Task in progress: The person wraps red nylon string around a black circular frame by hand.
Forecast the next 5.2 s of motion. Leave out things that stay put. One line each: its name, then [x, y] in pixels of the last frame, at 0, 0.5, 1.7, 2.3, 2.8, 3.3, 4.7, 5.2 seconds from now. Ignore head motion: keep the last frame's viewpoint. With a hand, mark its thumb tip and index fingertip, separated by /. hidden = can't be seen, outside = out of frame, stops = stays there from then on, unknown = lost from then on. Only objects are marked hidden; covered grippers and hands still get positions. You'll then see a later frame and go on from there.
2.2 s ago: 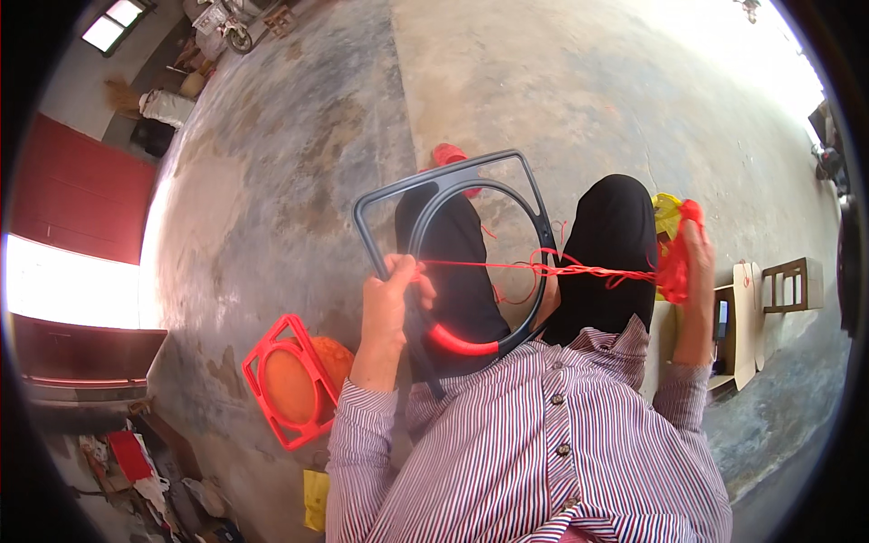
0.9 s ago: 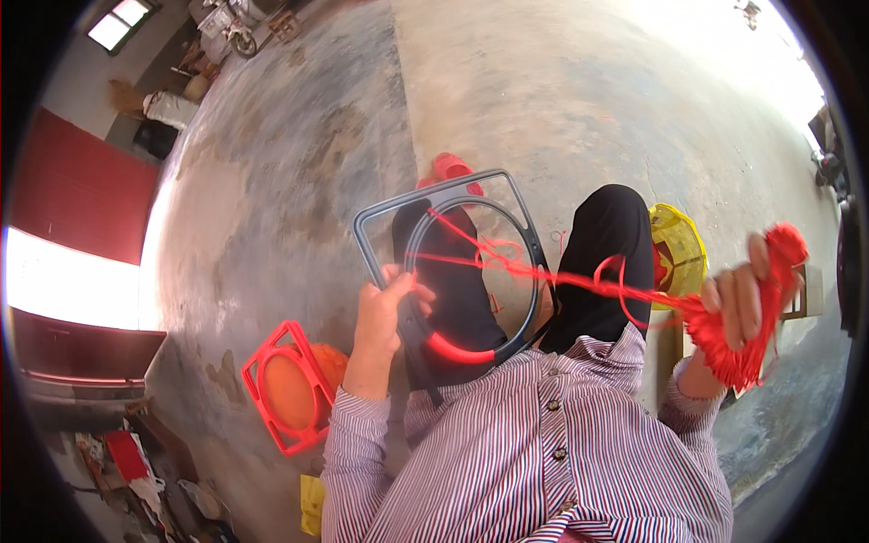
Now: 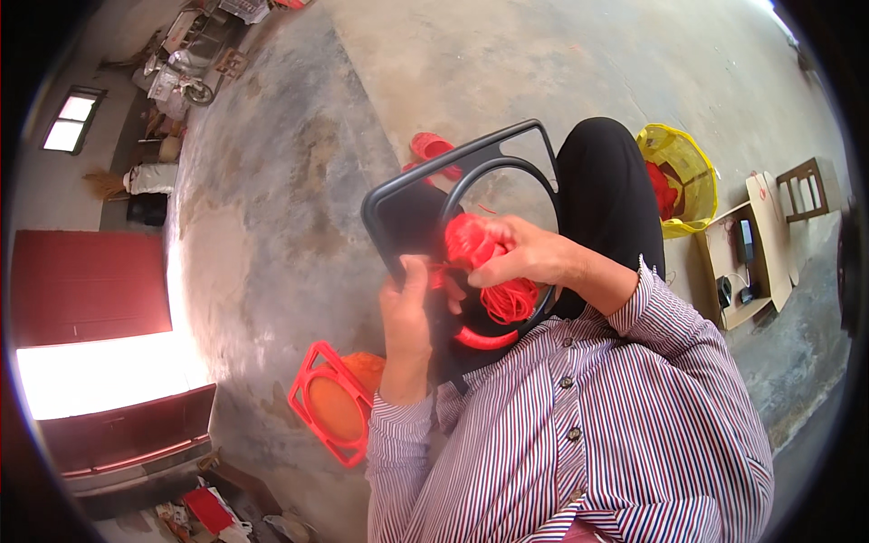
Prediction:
black plastic frame with circular ring: [478, 244] [481, 245] [487, 238] [485, 239] [457, 263] [447, 262] [470, 255] [468, 248]
bundle of red nylon string: [489, 265] [479, 265] [488, 243] [437, 241] [772, 246] [688, 186] [746, 175] [512, 279]
left hand: [416, 260]/[435, 266] [431, 269]/[439, 273] [446, 271]/[450, 280] [461, 264]/[426, 219] [405, 276]/[408, 278] [387, 273]/[400, 280] [418, 266]/[418, 268] [422, 264]/[424, 254]
right hand: [476, 281]/[458, 272] [459, 286]/[459, 273] [474, 227]/[465, 208] [458, 261]/[440, 215] [790, 180]/[767, 202] [698, 141]/[682, 135] [772, 152]/[754, 125] [490, 285]/[473, 274]

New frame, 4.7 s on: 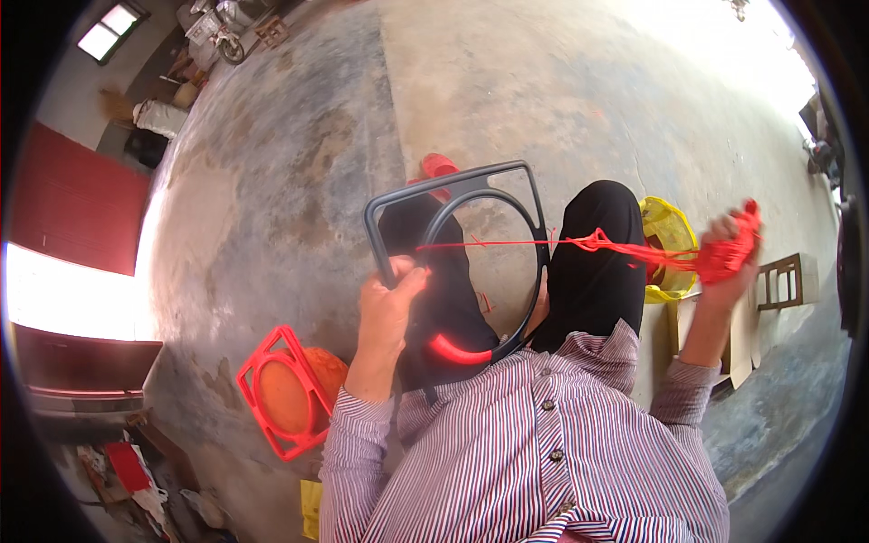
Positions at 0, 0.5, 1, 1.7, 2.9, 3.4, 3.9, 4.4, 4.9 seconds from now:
black plastic frame with circular ring: [468, 271] [469, 264] [476, 263] [490, 258] [485, 259] [477, 267] [492, 259] [493, 256] [484, 257]
bundle of red nylon string: [729, 248] [505, 300] [502, 297] [459, 241] [514, 252] [506, 313] [464, 228] [449, 226] [463, 222]
left hand: [418, 270]/[416, 272] [424, 268]/[425, 260] [428, 264]/[430, 268] [449, 281]/[447, 283] [441, 270]/[443, 271] [428, 267]/[429, 266] [454, 282]/[453, 282] [452, 279]/[449, 281] [449, 269]/[429, 241]
right hand: [757, 232]/[745, 207] [486, 300]/[469, 289] [485, 303]/[475, 291] [488, 238]/[467, 209] [511, 240]/[494, 227] [492, 320]/[481, 305] [473, 248]/[457, 227] [456, 244]/[477, 209] [489, 237]/[499, 201]

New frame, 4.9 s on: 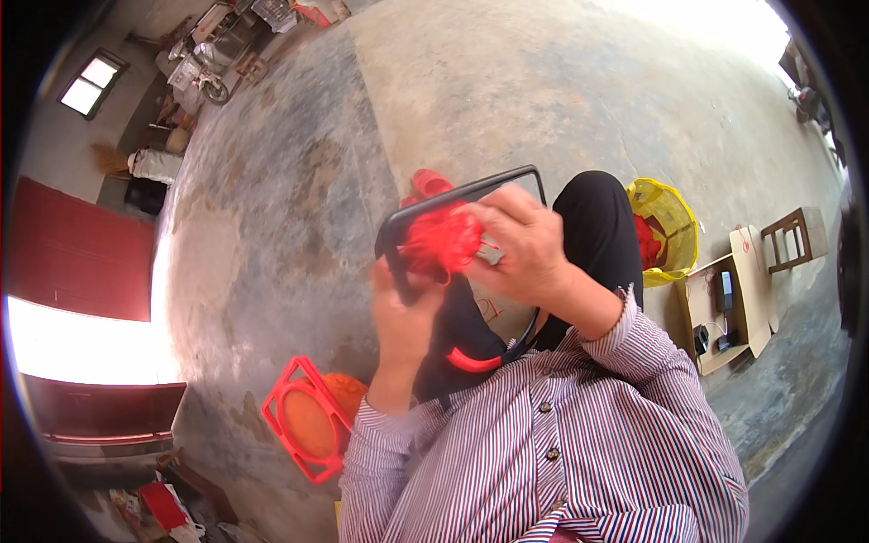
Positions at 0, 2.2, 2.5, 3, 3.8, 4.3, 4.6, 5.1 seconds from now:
black plastic frame with circular ring: [472, 269] [482, 269] [455, 282] [464, 275] [469, 272] [476, 269] stops
bundle of red nylon string: [441, 240] [437, 261] [656, 209] [522, 256] [489, 300] [478, 262] [437, 253] [438, 253]
left hand: [439, 286]/[417, 261] [447, 289]/[428, 246] [400, 293]/[397, 287] [420, 285]/[425, 286] [420, 288]/[424, 288] [434, 291]/[440, 287] [436, 293]/[436, 293] [441, 279]/[422, 244]
right hand: [470, 251]/[472, 215] [461, 267]/[461, 238] [688, 166]/[649, 158] [511, 235]/[497, 235] [471, 306]/[455, 296] [469, 246]/[463, 239] [483, 250]/[463, 222] [447, 279]/[452, 249]

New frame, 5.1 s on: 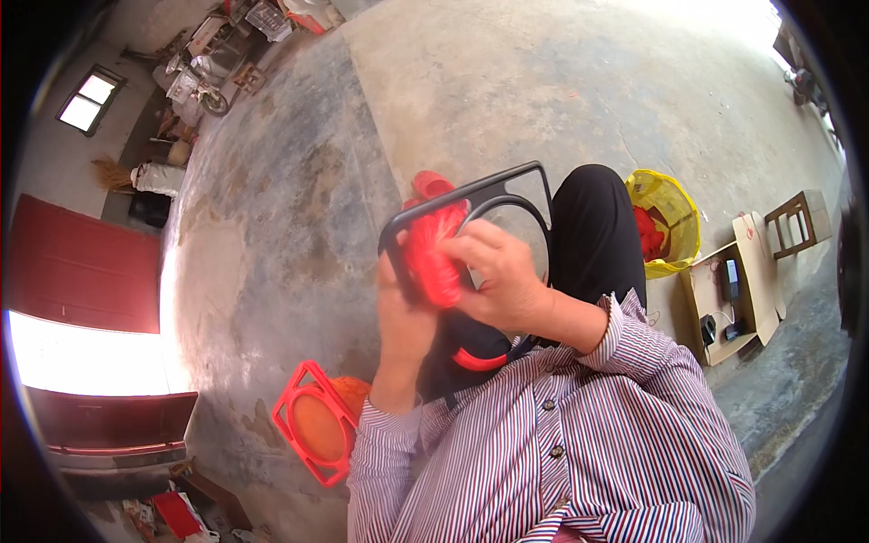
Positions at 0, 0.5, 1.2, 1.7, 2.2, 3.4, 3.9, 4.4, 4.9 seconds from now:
black plastic frame with circular ring: [475, 267] [449, 287] [463, 276] [474, 270] [476, 268] [454, 274] [463, 271] [459, 273] [450, 283]
bundle of red nylon string: [433, 255] [748, 226] [482, 317] [444, 253] [447, 240] [535, 254] [416, 260] [547, 213] [664, 210]
left hand: [439, 280]/[419, 247] [400, 291]/[401, 291] [416, 284]/[420, 289] [437, 293]/[439, 293] [446, 285]/[416, 238] [405, 290]/[413, 287] [431, 288]/[415, 255] [426, 289]/[409, 261] [398, 293]/[401, 293]
right hand: [443, 280]/[446, 250] [768, 175]/[751, 171] [456, 306]/[442, 299] [447, 266]/[431, 252] [456, 260]/[457, 224] [531, 235]/[523, 229] [457, 263]/[451, 243] [585, 189]/[565, 150] [676, 177]/[658, 170]

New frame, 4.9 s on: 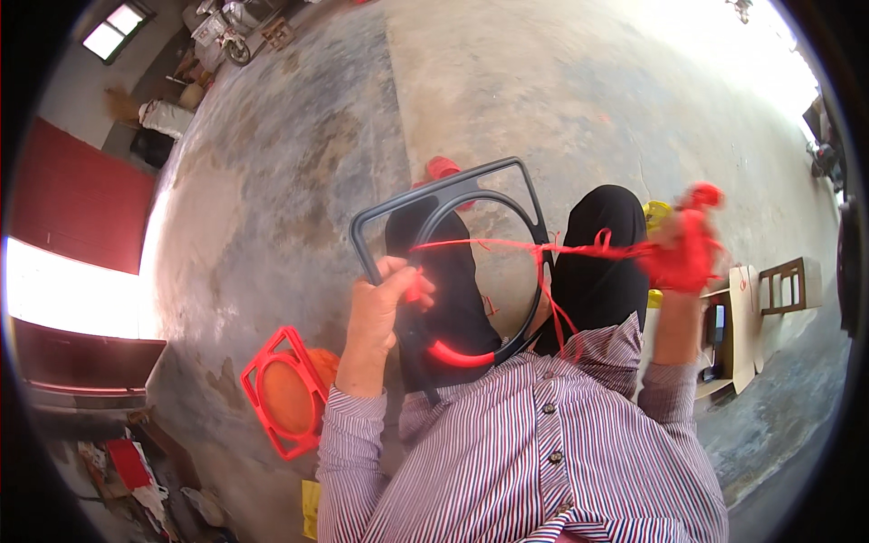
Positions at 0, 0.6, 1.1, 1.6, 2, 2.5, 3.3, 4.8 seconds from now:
black plastic frame with circular ring: [464, 271] [478, 267] [491, 266] [500, 259] [459, 274] [482, 266] [491, 264] [477, 266]
bundle of red nylon string: [686, 244] [496, 306] [460, 240] [485, 223] [763, 267] [491, 279] [458, 231] [483, 276]
left hand: [409, 272]/[412, 272] [426, 272]/[429, 274] [447, 279]/[449, 280] [466, 268]/[443, 216] [402, 273]/[404, 272] [432, 267]/[434, 268] [449, 278]/[449, 269] [423, 267]/[424, 259]
right hand: [703, 216]/[687, 206] [478, 301]/[468, 287] [472, 256]/[451, 225] [494, 245]/[498, 209] [784, 236]/[776, 239] [476, 275]/[459, 266] [463, 250]/[449, 230] [470, 262]/[457, 265]

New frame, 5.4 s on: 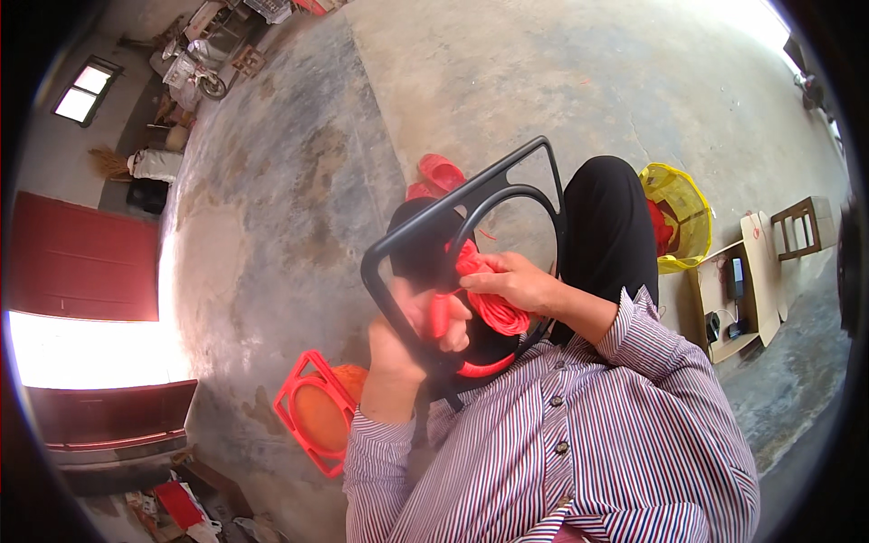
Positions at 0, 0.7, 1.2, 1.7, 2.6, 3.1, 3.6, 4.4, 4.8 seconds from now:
black plastic frame with circular ring: [478, 269] [502, 279] [472, 275] [445, 279] [448, 275] [468, 269] [478, 273] [440, 281] [438, 280]
bundle of red nylon string: [486, 289] [455, 266] [416, 285] [670, 182] [483, 296] [470, 284] [431, 286] [664, 235] [653, 235]
left hand: [385, 279]/[460, 304] [420, 277]/[484, 285] [420, 300]/[424, 273] [361, 304]/[399, 283] [391, 293]/[420, 285] [413, 305]/[445, 295] [407, 311]/[456, 288] [358, 301]/[392, 292] [355, 304]/[381, 299]
right hand: [467, 276]/[463, 282] [493, 285]/[461, 248] [481, 291]/[469, 251] [683, 140]/[673, 146] [462, 298]/[452, 291] [448, 270]/[442, 251] [477, 270]/[453, 241] [676, 186]/[645, 197] [644, 204]/[645, 194]

